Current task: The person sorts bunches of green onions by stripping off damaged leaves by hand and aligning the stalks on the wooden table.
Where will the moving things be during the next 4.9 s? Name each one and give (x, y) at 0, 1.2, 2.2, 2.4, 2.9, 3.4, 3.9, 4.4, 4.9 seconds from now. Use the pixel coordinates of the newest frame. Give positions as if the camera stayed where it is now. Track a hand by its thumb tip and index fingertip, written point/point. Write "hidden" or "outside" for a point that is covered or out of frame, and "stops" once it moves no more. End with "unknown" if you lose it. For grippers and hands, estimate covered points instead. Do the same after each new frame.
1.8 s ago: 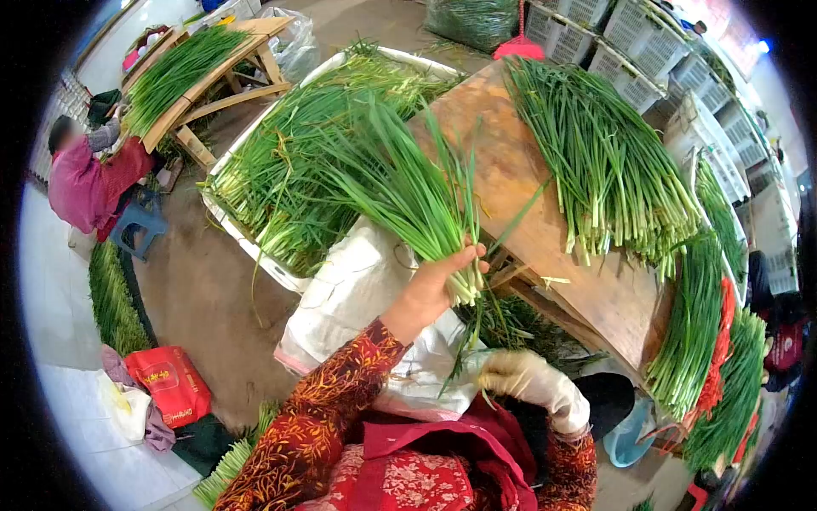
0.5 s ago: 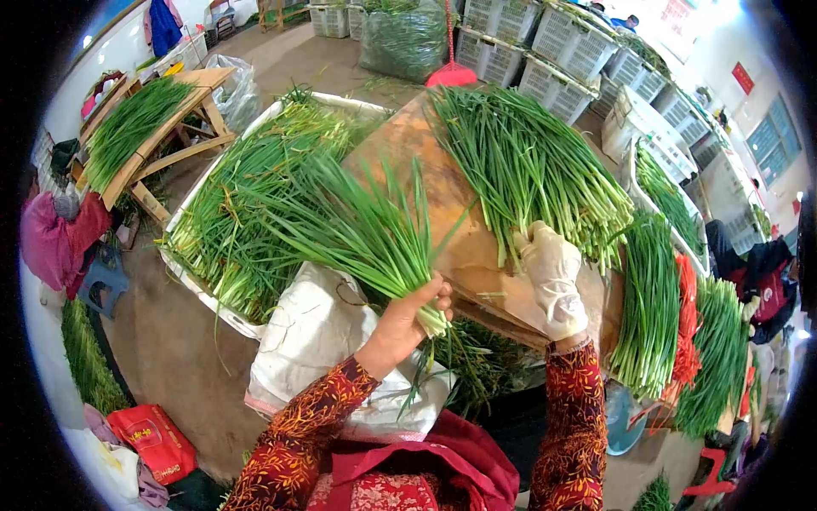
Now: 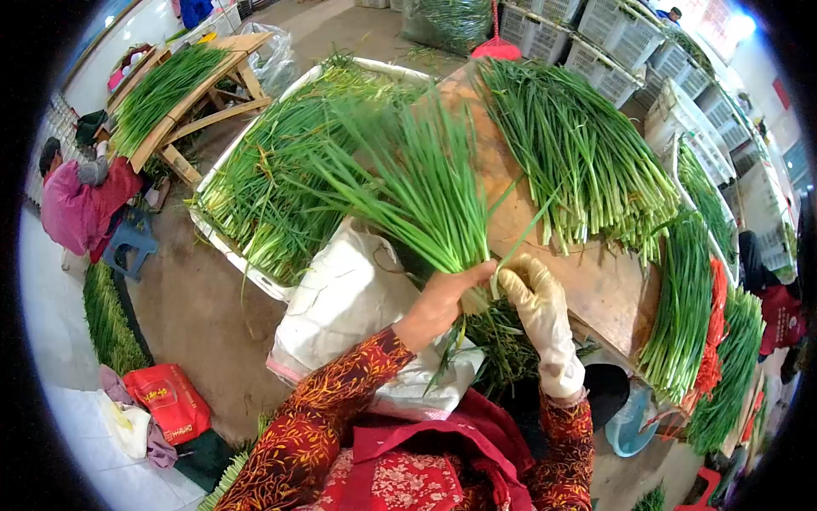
bunch of green onions: (431, 211) (303, 177) (413, 198) (410, 199) (315, 169) (404, 188) (411, 198) (429, 197) (427, 194)
left hand: (489, 269)/(491, 260) (411, 197)/(418, 190) (443, 231)/(456, 229) (436, 229)/(448, 227) (386, 190)/(398, 167) (467, 235)/(471, 231) (464, 239)/(469, 235) (487, 245)/(492, 236) (481, 251)/(486, 246)
right hand: (502, 273)/(509, 268) (523, 238)/(535, 235) (474, 319)/(486, 306) (458, 313)/(467, 294) (486, 336)/(494, 328) (525, 204)/(532, 211) (540, 233)/(553, 233) (509, 262)/(505, 267) (507, 235)/(500, 237)

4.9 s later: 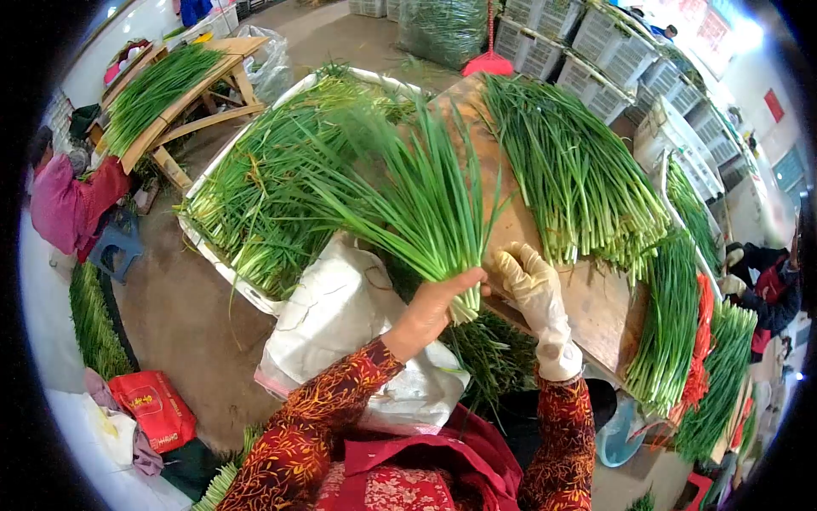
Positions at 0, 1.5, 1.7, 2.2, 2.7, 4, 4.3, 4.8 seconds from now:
bunch of green onions: (421, 215) (405, 203) (447, 224) (427, 217) (430, 220) (406, 227) stops
left hand: (474, 273)/(479, 267) (474, 272)/(478, 261) (491, 294)/(491, 276) (479, 288)/(480, 271) (477, 279)/(484, 274) (468, 282)/(471, 273) (466, 284)/(470, 274) unknown
right hand: (500, 258)/(493, 259) (497, 291)/(493, 294) (510, 295)/(510, 292) (493, 273)/(495, 269) (505, 300)/(503, 297) (505, 290)/(494, 282) (494, 284)/(490, 280) (484, 287)/(489, 281)

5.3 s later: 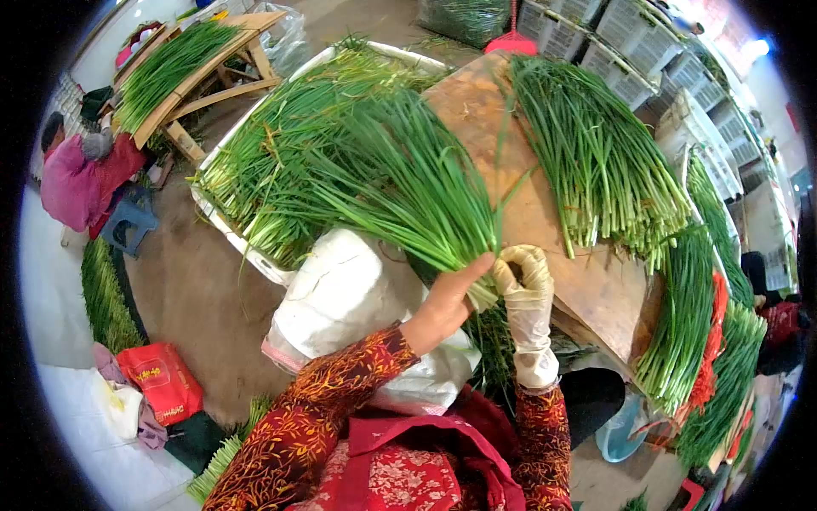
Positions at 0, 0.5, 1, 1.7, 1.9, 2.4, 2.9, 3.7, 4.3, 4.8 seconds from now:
bunch of green onions: (421, 194) (437, 200) (415, 166) (446, 186) (447, 186) (423, 178) (442, 190) (450, 183) (478, 197) (468, 188)
left hand: (485, 258)/(492, 248) (488, 257)/(495, 251) (472, 227)/(473, 217) (494, 252)/(494, 240) (495, 258)/(496, 241) (484, 237)/(488, 231) (500, 266)/(498, 245) (507, 272)/(503, 252) (512, 279)/(517, 266) (498, 276)/(507, 254)
right hand: (499, 265)/(506, 259) (491, 337)/(499, 330) (565, 257)/(574, 256) (493, 298)/(500, 291) (507, 259)/(513, 256) (537, 316)/(533, 318) (513, 257)/(514, 252) (510, 287)/(513, 283) (522, 291)/(513, 298) (538, 289)/(523, 309)

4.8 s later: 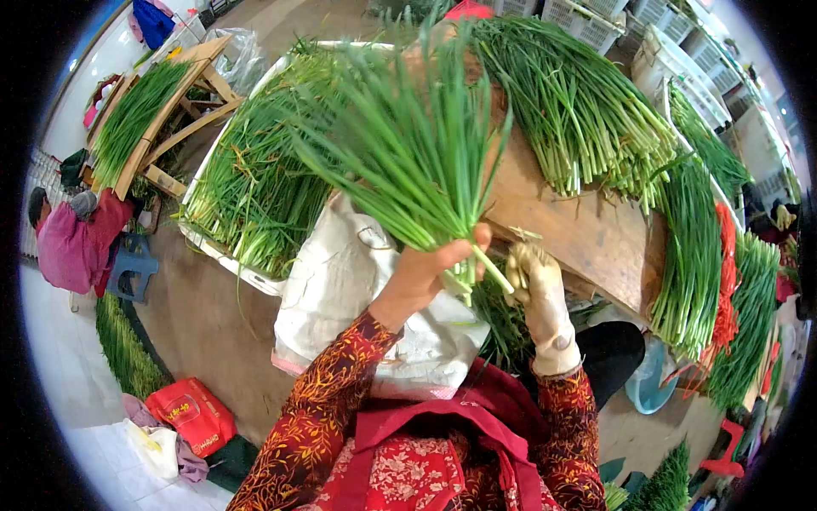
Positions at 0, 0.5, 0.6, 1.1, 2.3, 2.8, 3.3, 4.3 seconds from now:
bunch of green onions: (419, 160) (391, 157) (383, 152) (385, 162) (421, 161) (370, 152) (424, 202) (530, 233)
left hand: (468, 244)/(476, 220) (453, 195)/(456, 200) (453, 197)/(456, 202) (462, 217)/(467, 207) (486, 227)/(487, 219) (439, 192)/(452, 190) (527, 277)/(531, 259) (578, 312)/(582, 281)
right hand: (521, 250)/(509, 274) (560, 184)/(570, 176) (565, 165)/(577, 163) (495, 235)/(494, 237) (493, 231)/(497, 220) (521, 355)/(520, 344) (583, 300)/(577, 262) (639, 321)/(636, 286)

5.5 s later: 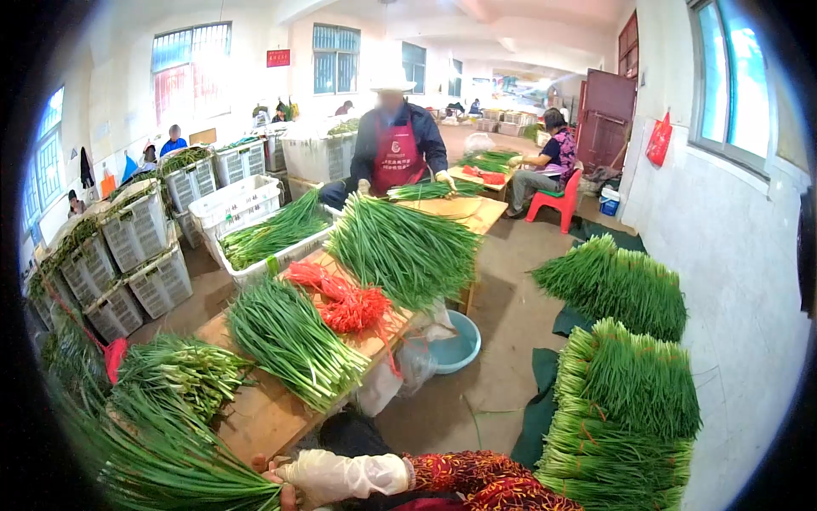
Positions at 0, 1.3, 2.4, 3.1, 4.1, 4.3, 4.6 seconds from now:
bunch of green onions: (172, 462) (280, 308) (300, 340) (297, 346) stops
left hand: (277, 468)/(270, 446) (237, 283)/(256, 277) (310, 342)/(319, 340) stops
right hand: (281, 487)/(285, 490) (314, 370)/(316, 364) (344, 338)/(350, 344) (357, 338)/(359, 341) (360, 333)/(357, 331) (347, 334)/(348, 335) (350, 327)/(350, 334)

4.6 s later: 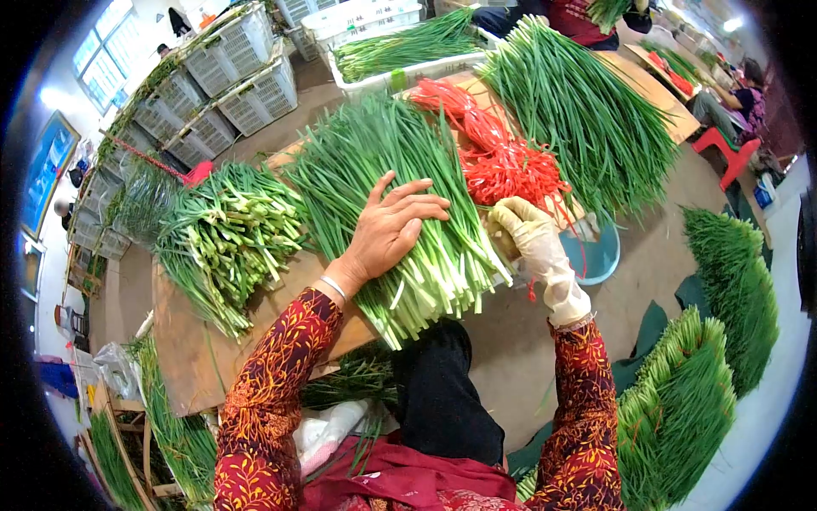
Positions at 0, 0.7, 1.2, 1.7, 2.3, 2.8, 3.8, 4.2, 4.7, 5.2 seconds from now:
bunch of green onions: (402, 204) (402, 204) (402, 204) (397, 210) (393, 204) (400, 199) (383, 211) (373, 207) stops
left hand: (417, 220)/(440, 216) (479, 250)/(474, 239) (478, 224)/(485, 203) (344, 300)/(324, 271) (331, 281)/(336, 264) (368, 273)/(340, 242) (351, 266)/(337, 253) (353, 268)/(340, 252) (366, 269)/(356, 253) (366, 271)/(356, 254)
right hand: (497, 211)/(491, 221) (455, 133)/(451, 143) (540, 227)/(542, 219) (449, 224)/(455, 211) (445, 228)/(460, 209) (435, 236)/(460, 200) (442, 287)/(439, 242) (400, 313)/(377, 287) (390, 338)/(393, 324) (395, 319)/(389, 308)

